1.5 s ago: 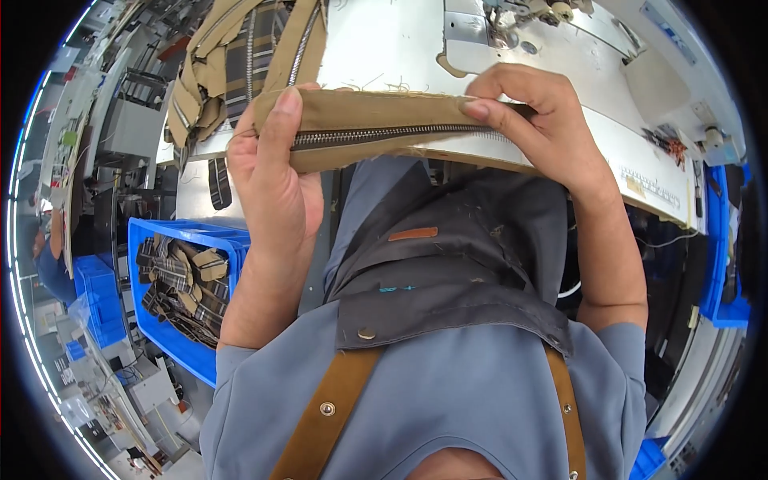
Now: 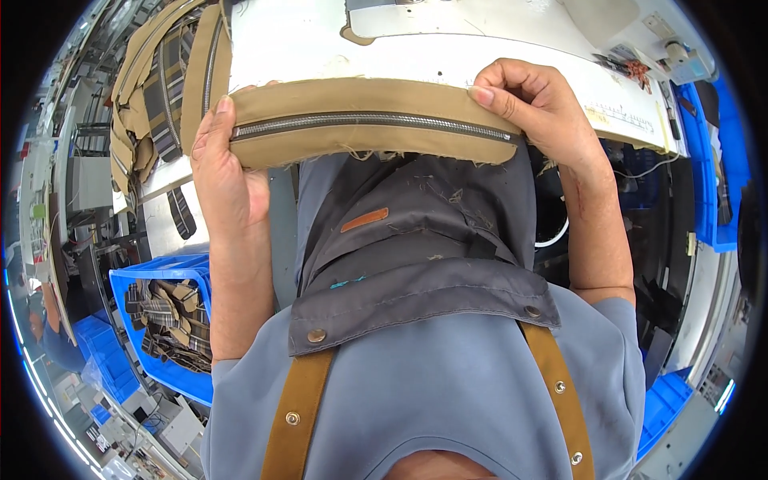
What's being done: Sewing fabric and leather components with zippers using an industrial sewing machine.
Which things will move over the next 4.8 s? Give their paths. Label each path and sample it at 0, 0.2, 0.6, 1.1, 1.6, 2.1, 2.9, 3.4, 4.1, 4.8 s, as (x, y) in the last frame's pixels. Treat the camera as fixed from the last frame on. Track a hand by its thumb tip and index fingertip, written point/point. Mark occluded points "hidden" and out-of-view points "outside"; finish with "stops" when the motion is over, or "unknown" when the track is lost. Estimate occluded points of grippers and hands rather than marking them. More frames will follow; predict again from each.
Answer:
tan and plaid zipper panel: (372, 120) (387, 112) (407, 66) (395, 63) (378, 72) (395, 84) (373, 85) (376, 85) (278, 10) outside
left hand: (217, 104)/(242, 90) (239, 92)/(262, 82) (277, 61)/(270, 39) (397, 134)/(369, 36) (359, 146)/(322, 69) (352, 144)/(337, 82) (305, 154)/(289, 124) (330, 153)/(305, 135) (213, 60)/(217, 65) outside
right hand: (472, 93)/(470, 101) (486, 79)/(486, 89) (501, 53)/(501, 45) (442, 129)/(442, 47) (453, 131)/(455, 44) (418, 210)/(432, 192) (451, 137)/(432, 67) (456, 134)/(436, 67) (512, 99)/(517, 56) (511, 96)/(512, 68)

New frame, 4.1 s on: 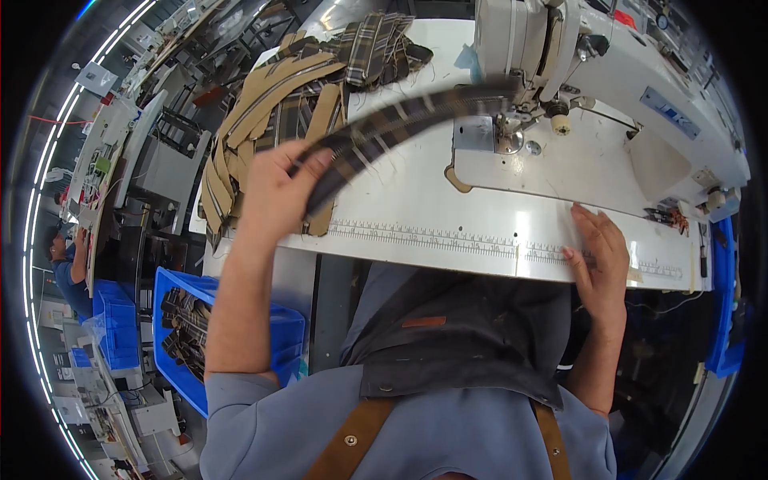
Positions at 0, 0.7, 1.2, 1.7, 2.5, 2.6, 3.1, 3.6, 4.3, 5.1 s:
tan and plaid zipper panel: (390, 126) (368, 40) hidden hidden hidden hidden hidden hidden hidden hidden
bundle of plaid zipper panels: (378, 48) (378, 48) (403, 38) (407, 39) (391, 98) (401, 114) (468, 94) (398, 117) (375, 213) (502, 121)
left hand: (326, 156)/(327, 159) (380, 53)/(344, 55) (419, 49)/(373, 36) (420, 69)/(383, 45) (420, 113)/(377, 73) (456, 156)/(390, 88) (420, 162)/(388, 92) (418, 228)/(350, 134) (409, 200)/(377, 127) (486, 208)/(472, 151)
right hand: (563, 252)/(576, 214) (563, 249)/(569, 224) (560, 254)/(570, 225) (561, 247)/(568, 220) (429, 107)/(425, 95) (396, 120)/(398, 93) (458, 87)/(465, 66) (410, 163)/(405, 127) (453, 200)/(439, 163) (444, 176)/(448, 132)

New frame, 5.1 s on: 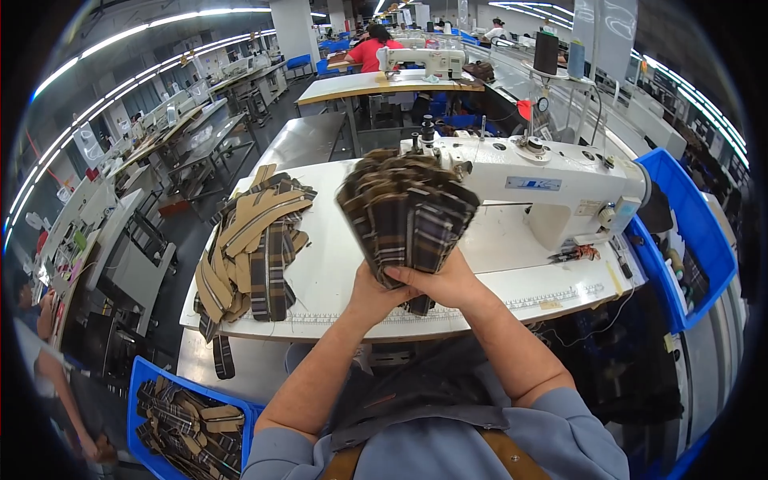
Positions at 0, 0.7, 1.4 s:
bundle of plaid zipper panels: (410, 228) (432, 223) (426, 232)
right hand: (390, 269)/(390, 243) (404, 264)/(407, 247) (402, 281)/(401, 258)

